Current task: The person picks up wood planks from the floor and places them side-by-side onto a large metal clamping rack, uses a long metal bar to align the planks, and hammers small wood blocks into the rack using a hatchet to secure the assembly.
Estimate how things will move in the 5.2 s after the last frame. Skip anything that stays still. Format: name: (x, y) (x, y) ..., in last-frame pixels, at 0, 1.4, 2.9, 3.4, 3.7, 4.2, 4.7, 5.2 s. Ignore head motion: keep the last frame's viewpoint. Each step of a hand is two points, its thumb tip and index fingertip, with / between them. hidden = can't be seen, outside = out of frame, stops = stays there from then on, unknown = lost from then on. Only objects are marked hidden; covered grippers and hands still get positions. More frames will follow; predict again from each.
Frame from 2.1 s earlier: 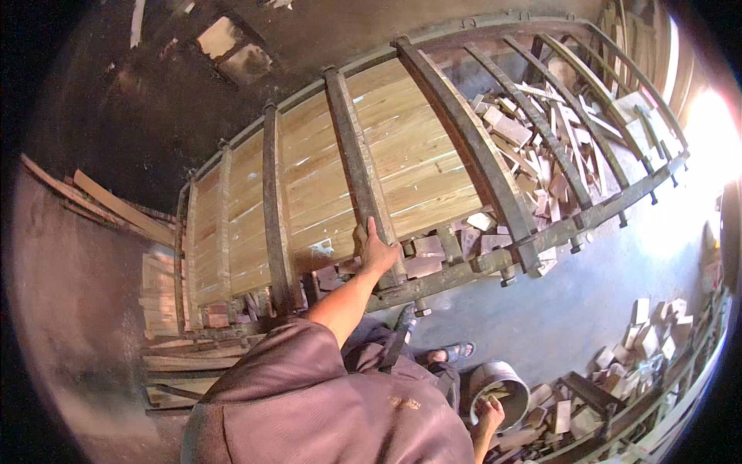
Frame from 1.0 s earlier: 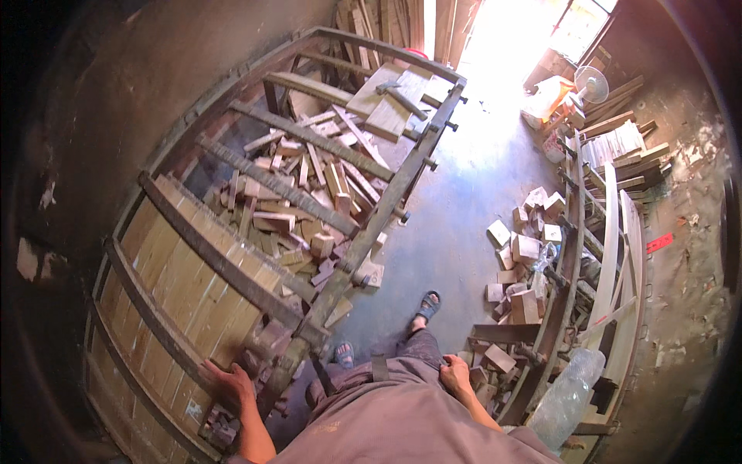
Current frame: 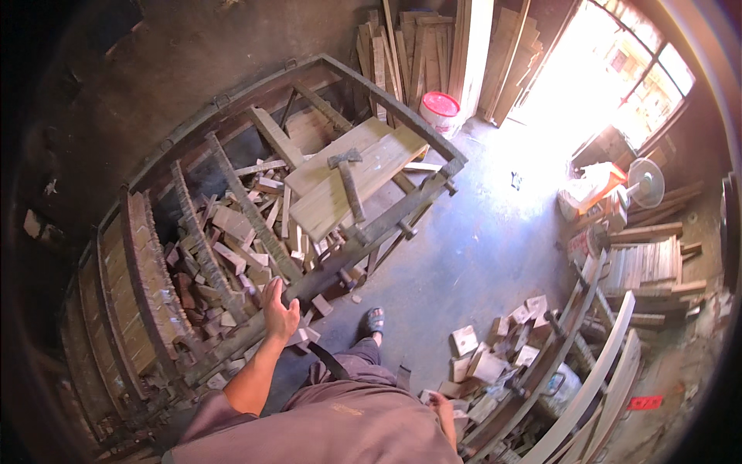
hatchet: (348, 180) (337, 183) (337, 282) (188, 401) (140, 433) (100, 423) (113, 413) (113, 416)
left hand: (293, 302)/(279, 280) (430, 383)/(415, 395) (366, 419)/(352, 426) outside outside outside outside unknown
right hand: (426, 401)/(428, 394) (344, 211)/(348, 210) (314, 268)/(305, 269) (184, 391)/(187, 391) (142, 429)/(143, 429) (105, 419)/(106, 419) (106, 402)/(112, 400) (88, 400)/(84, 391)

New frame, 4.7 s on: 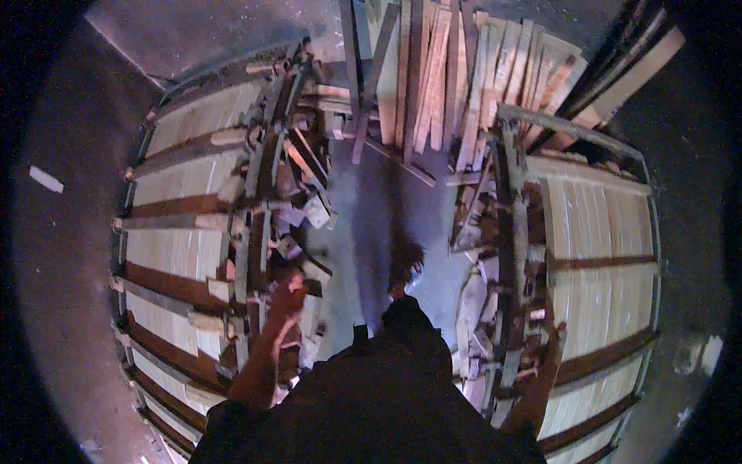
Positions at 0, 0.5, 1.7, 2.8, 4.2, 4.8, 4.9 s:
hatchet: (536, 369) (542, 342) stops
long square metal bar: (413, 81) (413, 81) (478, 71) (585, 278) (586, 274) (596, 271) (598, 272)
left hand: (305, 288)/(297, 271) (388, 137)/(383, 136) (477, 92)/(479, 86) (598, 286)/(600, 276) (598, 285)/(619, 265) stops
right hand: (554, 332)/(546, 335) (586, 299)/(596, 296) (419, 158)/(446, 167) (508, 274)/(516, 292) (566, 276)/(568, 286) (552, 265)/(567, 290) (550, 267)/(565, 289)

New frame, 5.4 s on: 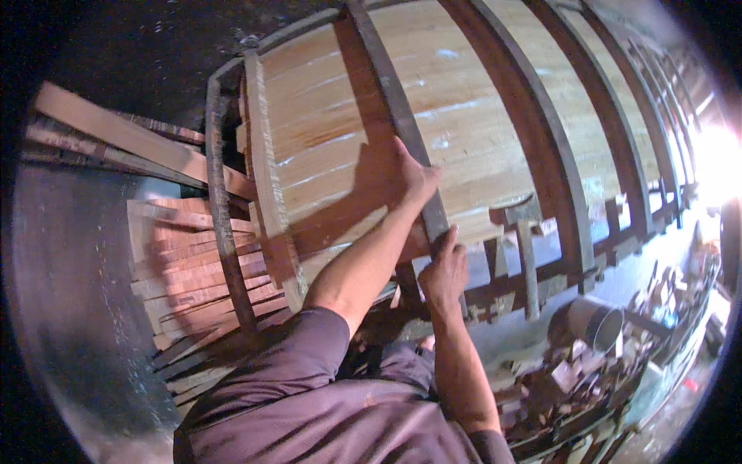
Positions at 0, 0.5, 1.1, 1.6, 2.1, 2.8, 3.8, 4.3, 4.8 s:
long square metal bar: (410, 145) (407, 129) (408, 135) (408, 135) (411, 133) (409, 155) stops
thin wooden strip: (338, 323) (338, 323) (338, 323) (338, 323) (338, 323) (338, 323) (357, 340) (286, 328) (272, 237)
left hand: (435, 167)/(392, 137) (442, 168)/(400, 141) (440, 163)/(398, 136) (442, 163)/(396, 135) (419, 334)/(391, 311) (357, 391)/(355, 388) (348, 340)/(344, 335) (262, 362)/(262, 359) (276, 341)/(259, 325)
right hand: (436, 263)/(459, 228) (440, 263)/(464, 231) (430, 261)/(459, 230) (435, 256)/(459, 227) (442, 219)/(462, 209) (305, 338)/(297, 315) (319, 313)/(306, 304) (316, 360)/(292, 347) (297, 292)/(291, 251)

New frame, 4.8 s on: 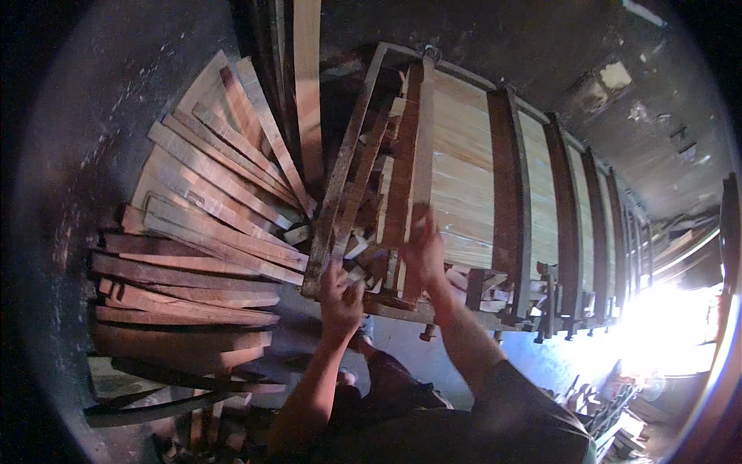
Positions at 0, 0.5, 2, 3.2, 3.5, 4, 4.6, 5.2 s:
long square metal bar: (191, 378) (191, 378) (199, 398) (445, 243) (382, 214) (169, 255) (185, 249) (185, 249)
long square metal bar: (162, 409) (162, 409) (162, 409) (162, 409) (162, 409) (162, 409) (162, 409) (130, 417)
left hand: (360, 283)/(337, 259) (293, 375)/(274, 365) (222, 400)/(211, 396) (464, 240)/(459, 240) (401, 246)/(383, 231) (169, 256)/(161, 251) (184, 269)/(185, 264) (149, 392)/(142, 399)
right hand: (403, 245)/(431, 206) (403, 208)/(413, 181) (300, 398)/(286, 379) (437, 417)/(469, 396) (390, 384)/(399, 362) (384, 395)/(384, 380) (378, 370)/(379, 355) (358, 357)/(356, 343)

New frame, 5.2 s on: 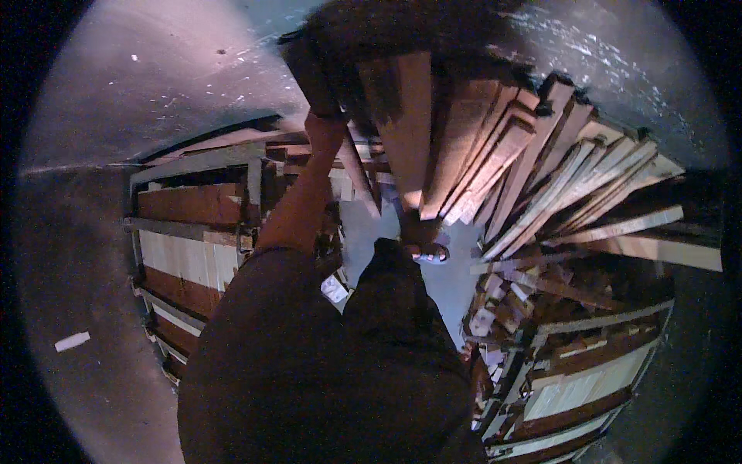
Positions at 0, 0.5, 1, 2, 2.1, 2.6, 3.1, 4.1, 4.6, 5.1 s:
long square metal bar: (330, 122) (426, 194) (647, 407) (584, 376) (588, 379) (601, 369) (583, 379) (482, 426) (435, 398) (419, 375)
left hand: (349, 119)/(331, 108) (439, 230)/(437, 206) unknown
right hand: (466, 353)/(475, 346) (428, 324)/(444, 312) (479, 319)/(510, 318) (459, 376)/(465, 385) (482, 377)/(485, 386) (521, 371)/(523, 379) (538, 380)/(538, 385) (383, 403)/(402, 417) (276, 375)/(284, 383) (285, 368)/(288, 374)

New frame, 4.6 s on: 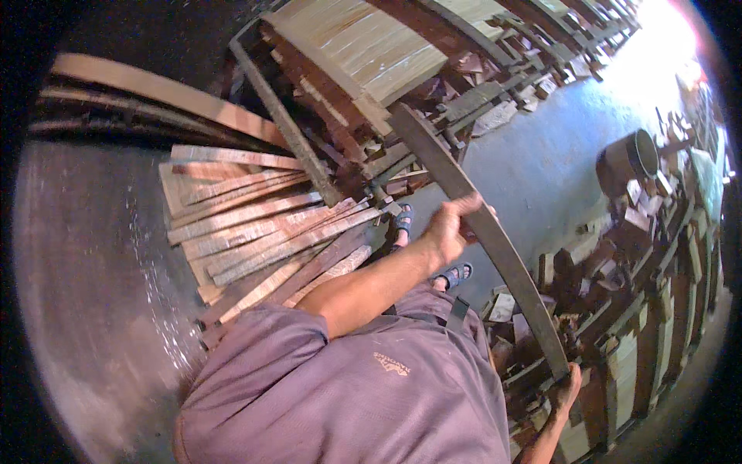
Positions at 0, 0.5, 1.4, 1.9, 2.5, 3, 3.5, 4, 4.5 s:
long square metal bar: (487, 232) (484, 252) (482, 244) (457, 220) (401, 139) (368, 109) (333, 87) (308, 72) (311, 63)
left hand: (478, 198)/(485, 205) (469, 212)/(469, 218) (457, 195)/(458, 199) (428, 187)/(432, 187) (338, 99)/(324, 101) (357, 79)/(318, 74) (315, 51)/(286, 53) (307, 53)/(277, 55) (309, 48)/(279, 50)
right hand: (562, 378)/(567, 368) (559, 363)/(564, 358) (555, 349)/(560, 343) (512, 322)/(524, 309) (468, 250)/(471, 236) (458, 259)/(481, 223) (425, 136)/(428, 119) (322, 59)/(315, 44) (357, 93)/(346, 75)

